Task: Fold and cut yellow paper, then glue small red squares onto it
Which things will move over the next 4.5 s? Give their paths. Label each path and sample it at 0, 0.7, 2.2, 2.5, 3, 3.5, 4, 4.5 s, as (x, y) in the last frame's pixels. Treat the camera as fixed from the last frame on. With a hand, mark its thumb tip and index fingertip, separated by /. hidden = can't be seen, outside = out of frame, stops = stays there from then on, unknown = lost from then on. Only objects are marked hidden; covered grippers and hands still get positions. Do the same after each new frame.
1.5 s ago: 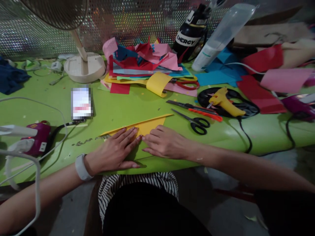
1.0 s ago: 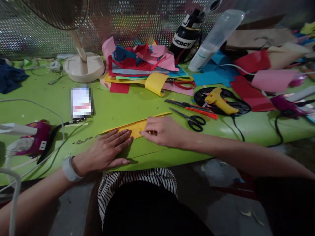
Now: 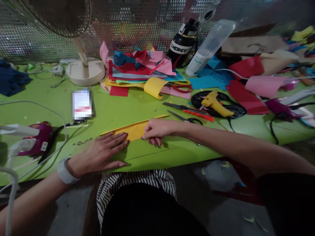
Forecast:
folded yellow paper: (135, 131) (136, 130) (142, 131) (142, 132) (141, 131) stops
left hand: (124, 165)/(131, 143) (171, 118)/(160, 118) (137, 132)/(144, 129) (137, 134)/(142, 127) (142, 138)/(140, 127) (144, 144)/(142, 124) (142, 145)/(145, 128) (142, 142)/(142, 127)
right hand: (142, 139)/(150, 142) (148, 133)/(146, 137) (153, 127)/(150, 127) (153, 125)/(147, 126) (146, 122)/(148, 124) (146, 119)/(149, 120) stops

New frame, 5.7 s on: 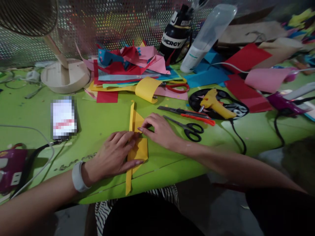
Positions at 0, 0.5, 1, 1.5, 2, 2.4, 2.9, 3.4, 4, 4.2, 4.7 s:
folded yellow paper: (136, 144) (136, 145) (136, 144) (136, 143) (136, 144) (135, 145) (135, 141) (134, 141) (135, 142) (131, 142) (130, 140)
left hand: (143, 164)/(139, 139) (144, 163)/(139, 141) (143, 162)/(138, 141) (144, 162)/(135, 146) (143, 162)/(136, 144) (144, 162)/(139, 140) (145, 131)/(136, 125) (135, 133)/(135, 122) (130, 134)/(137, 121) (129, 143)/(133, 126) (136, 147)/(129, 124)
right hand: (139, 128)/(144, 130) (140, 126)/(143, 128) (140, 126)/(142, 126) (141, 132)/(139, 125) (146, 130)/(139, 123) (145, 133)/(140, 125) (147, 130)/(140, 124) (145, 132)/(140, 125) (144, 132)/(139, 125) (141, 131)/(135, 126) (133, 125)/(131, 121)

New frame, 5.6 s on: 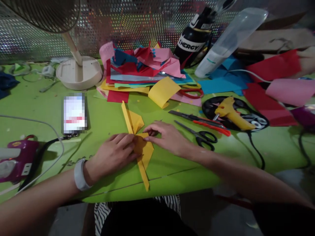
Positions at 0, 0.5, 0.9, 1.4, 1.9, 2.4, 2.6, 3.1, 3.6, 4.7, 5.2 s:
left hand: (139, 153)/(134, 146) (139, 154)/(133, 146) (139, 153)/(135, 143) (139, 152)/(136, 139) (140, 153)/(138, 141) (140, 152)/(138, 141) (140, 153)/(137, 142) (139, 152)/(138, 140) (139, 152)/(137, 141) (139, 153)/(137, 140) (138, 135)/(133, 119)
right hand: (144, 137)/(144, 134) (147, 141)/(143, 140) (151, 141)/(145, 142) (151, 140)/(145, 141) (152, 139)/(147, 139) (150, 139)/(149, 139) (150, 142)/(144, 138) (147, 154)/(145, 140) (148, 137)/(148, 136) (148, 143)/(160, 142) (143, 141)/(155, 143)

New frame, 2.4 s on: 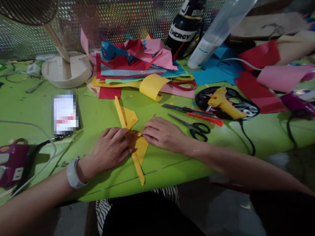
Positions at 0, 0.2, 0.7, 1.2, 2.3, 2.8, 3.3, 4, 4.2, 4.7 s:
left hand: (134, 148)/(133, 138) (134, 149)/(131, 139) (134, 149)/(132, 137) (134, 149)/(131, 138) (134, 149)/(132, 137) (132, 131)/(126, 116) (136, 130)/(125, 104) (128, 130)/(126, 105) (126, 130)/(125, 105) (121, 119)/(117, 101)
right hand: (144, 135)/(143, 135) (144, 138)/(138, 134) (142, 150)/(139, 136) (142, 133)/(142, 132) (142, 139)/(154, 137) (137, 138)/(149, 138) (137, 138)/(150, 139) (138, 136)/(149, 139) (137, 136)/(149, 139) (136, 132)/(148, 135)

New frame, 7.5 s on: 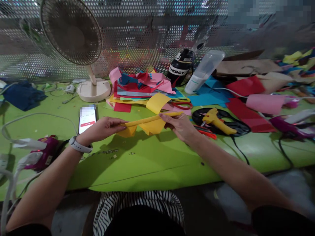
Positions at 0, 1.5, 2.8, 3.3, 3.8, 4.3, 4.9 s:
folded yellow paper: (144, 124) (140, 137) (142, 137) (142, 138) (142, 139) (142, 135) (141, 135)
left hand: (125, 129)/(128, 127) (131, 135)/(137, 126) (139, 141)/(139, 135) (138, 141)/(140, 130) (138, 145)/(144, 136) (141, 148)/(144, 135) (141, 152)/(144, 136)
right hand: (159, 117)/(160, 117) (155, 146)/(144, 147) (156, 148)/(146, 147) (156, 149)/(144, 146) (156, 151)/(145, 149) (151, 148)/(149, 145) (145, 140)/(147, 133)

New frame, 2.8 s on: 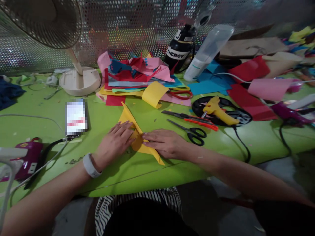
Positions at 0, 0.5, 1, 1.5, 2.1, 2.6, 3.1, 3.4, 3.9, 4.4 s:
left hand: (134, 139)/(134, 131) (133, 139)/(135, 126) (134, 143)/(139, 132) (137, 147)/(140, 132) (137, 151)/(140, 133) (139, 149)/(143, 144) (140, 150)/(144, 143) (140, 151)/(144, 144) (141, 150)/(141, 144) (139, 149)/(139, 148)
right hand: (153, 145)/(142, 145) (153, 147)/(140, 143) (154, 149)/(141, 147) (148, 146)/(145, 143) (141, 138)/(142, 129) (142, 137)/(143, 131) (145, 139)/(144, 132) (144, 139)/(145, 135) (146, 143)/(145, 131) (154, 151)/(151, 151)

